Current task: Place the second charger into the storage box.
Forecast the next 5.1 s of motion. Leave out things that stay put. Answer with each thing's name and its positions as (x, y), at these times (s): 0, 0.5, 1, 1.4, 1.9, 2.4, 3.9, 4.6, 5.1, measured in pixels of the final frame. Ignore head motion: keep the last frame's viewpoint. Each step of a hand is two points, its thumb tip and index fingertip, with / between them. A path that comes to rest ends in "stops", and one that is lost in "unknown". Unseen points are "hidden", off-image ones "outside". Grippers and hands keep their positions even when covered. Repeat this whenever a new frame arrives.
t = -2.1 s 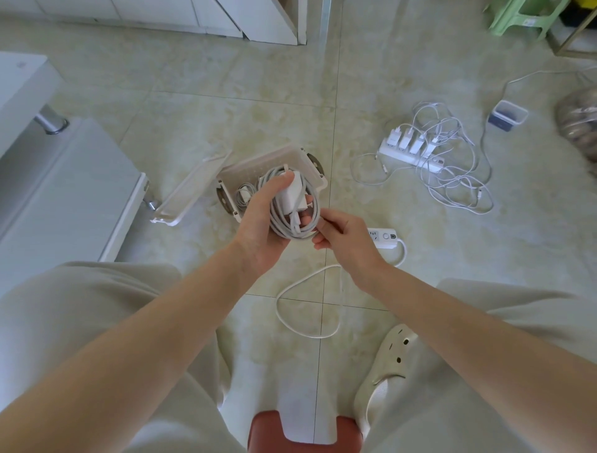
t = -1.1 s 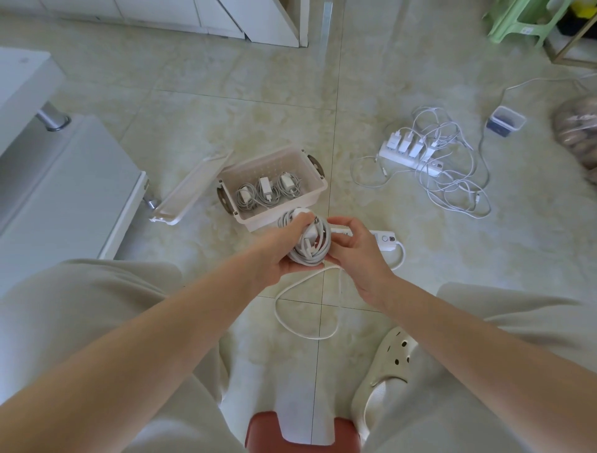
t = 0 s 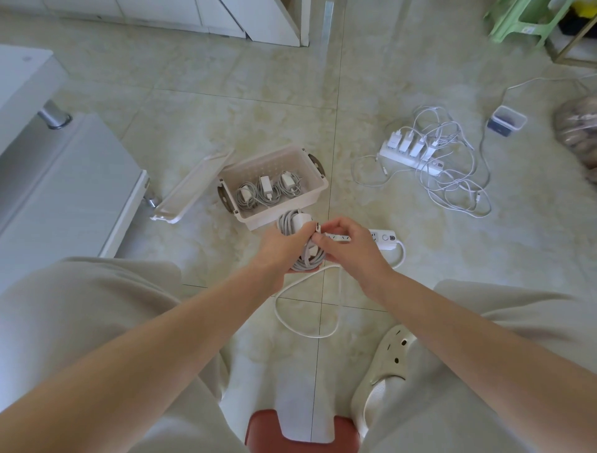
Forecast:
white charger with coiled grey cable: (301, 238) (298, 236) (325, 221) (319, 218) (315, 216) (320, 217) (310, 229) (324, 227) (327, 210)
left hand: (318, 226)/(312, 228) (303, 214)/(303, 227) (335, 212)/(336, 218) (325, 201)/(329, 212) (324, 200)/(325, 205) (314, 194)/(329, 209) (315, 214)/(318, 215) (327, 212)/(333, 213) (336, 193)/(324, 186)
right hand: (311, 234)/(317, 230) (316, 213)/(312, 216) (328, 238)/(325, 237) (328, 233)/(327, 228) (326, 221)/(322, 219) (342, 201)/(326, 207) (327, 242)/(330, 231) (341, 227)/(346, 217) (343, 223)/(349, 216)

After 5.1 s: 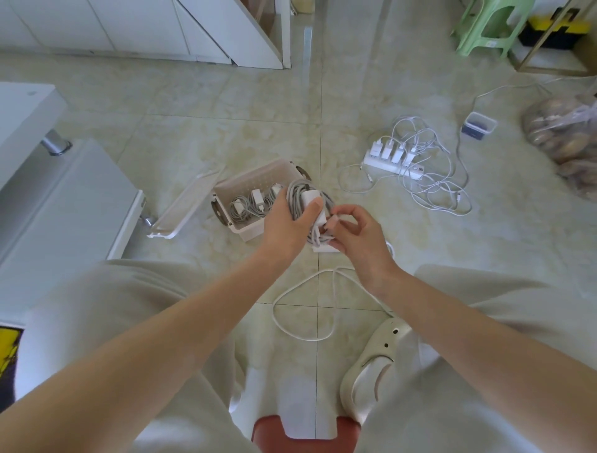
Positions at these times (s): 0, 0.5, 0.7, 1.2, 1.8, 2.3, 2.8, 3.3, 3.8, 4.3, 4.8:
white charger with coiled grey cable: (312, 210) (326, 153) (302, 145) (273, 181) (271, 198) (269, 199) (276, 192) (277, 191) (278, 193) (275, 191) (265, 194)
left hand: (318, 195)/(308, 190) (334, 143)/(314, 138) (300, 135)/(291, 137) (277, 181)/(274, 182) (275, 197)/(270, 198) (266, 201)/(270, 205) (271, 189)/(280, 191) (277, 190)/(278, 194) (279, 188)/(277, 197) (269, 188)/(278, 196) (263, 188)/(259, 193)
right hand: (326, 221)/(331, 214) (333, 160)/(326, 170) (299, 139)/(306, 154) (268, 189)/(279, 177) (285, 205)/(291, 198) (281, 194)/(282, 185) (286, 202)/(279, 195) (286, 186)/(282, 182) (286, 188)/(284, 188) (289, 183)/(290, 183) (272, 192)/(277, 191)

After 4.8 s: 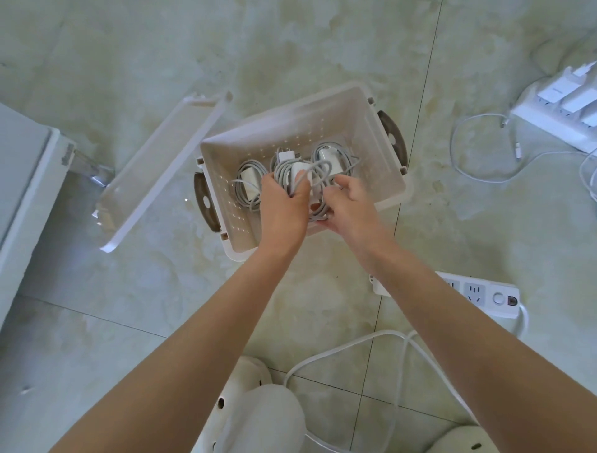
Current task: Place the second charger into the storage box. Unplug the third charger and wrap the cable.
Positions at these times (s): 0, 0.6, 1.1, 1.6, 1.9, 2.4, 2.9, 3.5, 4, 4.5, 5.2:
white charger with coiled grey cable: (303, 183) (284, 185) (298, 191) (287, 195) (284, 199) (270, 192) (284, 200) (281, 224) (280, 213) stops
white power strip with plugged-in chargers: (562, 121) (562, 121) (562, 121) (562, 121) (562, 121) (562, 121) (562, 121) (562, 121) (562, 121) (562, 121) outside
pale pink plastic storage box: (302, 170) (302, 170) (302, 170) (302, 170) (302, 170) (302, 170) (302, 170) (302, 170) (303, 174) (343, 148) (336, 153)
left hand: (302, 170)/(291, 177) (281, 177)/(257, 161) (282, 165)/(281, 168) (267, 156)/(276, 175) (259, 161)/(275, 180) (242, 229)/(237, 232) (264, 242)/(247, 242) (266, 241)/(246, 245) (330, 230)/(332, 223) (428, 185)/(454, 175) (451, 197)/(471, 172)
right hand: (320, 185)/(330, 175) (272, 185)/(280, 181) (301, 182)/(291, 186) (284, 204)/(279, 178) (289, 204)/(283, 188) (274, 192)/(270, 187) (289, 180)/(275, 175) (265, 200)/(262, 196) (404, 220)/(390, 203) (526, 174)/(520, 150) (552, 158)/(576, 118)

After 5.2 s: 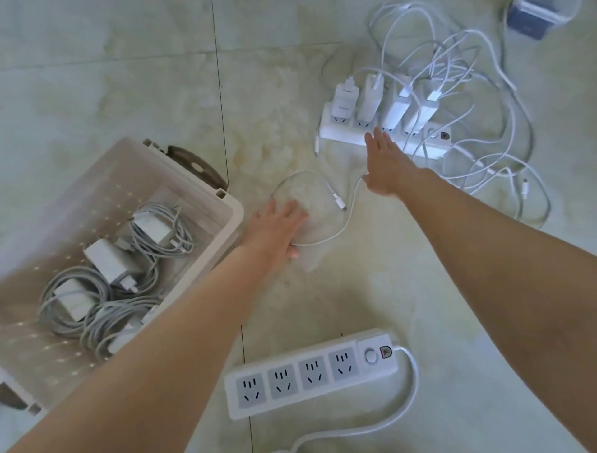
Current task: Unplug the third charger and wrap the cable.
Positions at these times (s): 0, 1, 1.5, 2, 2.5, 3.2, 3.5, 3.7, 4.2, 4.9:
white charger with long cable: (345, 100) (345, 100) (326, 162) (323, 266) (319, 298) (312, 294) (327, 310) (336, 306) (189, 435) hidden
white power strip with plugged-in chargers: (384, 134) (362, 152) (363, 164) (367, 287) (358, 315) (348, 315) (360, 345) stops
left hand: (294, 249)/(305, 213) (298, 248)/(309, 206) (297, 247)/(304, 212) (297, 313)/(281, 276) (310, 337)/(298, 313) (312, 350)/(295, 310) (339, 360)/(316, 283) (374, 424)/(343, 316) unknown
right hand: (372, 171)/(374, 127) (343, 165)/(341, 138) (348, 142)/(330, 128) (344, 252)/(326, 240) (290, 327)/(289, 322) (314, 296)/(313, 298) (324, 346)/(338, 291) (346, 375)/(332, 300) unknown

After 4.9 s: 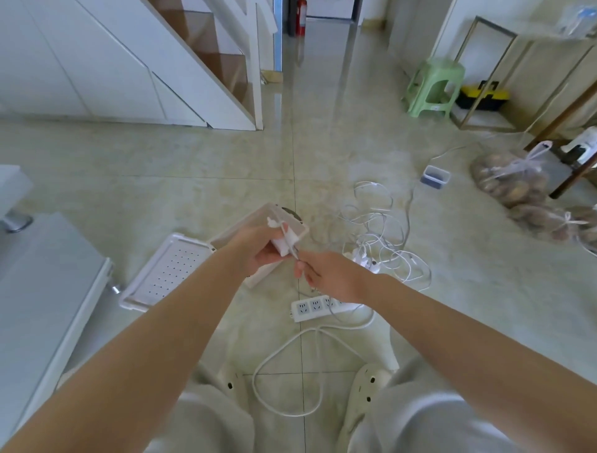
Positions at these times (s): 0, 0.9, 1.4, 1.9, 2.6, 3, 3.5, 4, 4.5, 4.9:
white charger with long cable: (284, 239) (259, 316) (275, 291) (295, 312) (259, 311) (270, 323) (278, 388) (253, 328) (282, 291) (300, 330)
left hand: (286, 236)/(288, 233) (276, 309)/(256, 306) (278, 278)/(279, 288) (298, 301)/(301, 319) (264, 297)/(255, 309) (272, 306)/(275, 329) (295, 381)/(283, 383) (259, 313)/(239, 327) (285, 273)/(293, 293) (311, 325)/(314, 337)
right hand: (304, 265)/(297, 276) (293, 287)/(319, 295) (272, 335)/(269, 319) (284, 342)/(287, 352) (283, 346)/(283, 343) (302, 366)/(289, 363) (320, 337)/(308, 346) (287, 321)/(292, 324) (289, 355)/(283, 348) (312, 335)/(322, 339)

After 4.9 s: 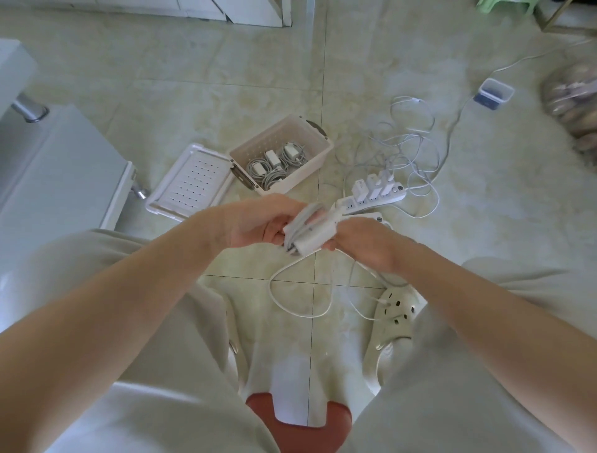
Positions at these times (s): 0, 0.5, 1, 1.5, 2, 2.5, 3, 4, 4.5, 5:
white charger with long cable: (312, 232) (270, 231) (278, 259) (274, 203) (308, 188) (293, 197) (275, 244) (277, 210) (310, 198) (284, 253)
left hand: (323, 222)/(325, 233) (276, 221)/(266, 225) (276, 250)/(282, 245) (272, 189)/(263, 205) (309, 173)/(320, 188) (309, 186)/(317, 182) (294, 229)/(293, 246) (279, 198)/(275, 206) (308, 186)/(323, 192) (290, 240)/(292, 247)
right hand: (325, 240)/(334, 245) (361, 212)/(347, 208) (383, 191)/(361, 190) (331, 243)/(307, 232) (306, 245)/(298, 248) (327, 217)/(311, 211) (324, 240)/(333, 243) (310, 235)/(298, 231) (315, 250)/(315, 252) (326, 230)/(339, 239)

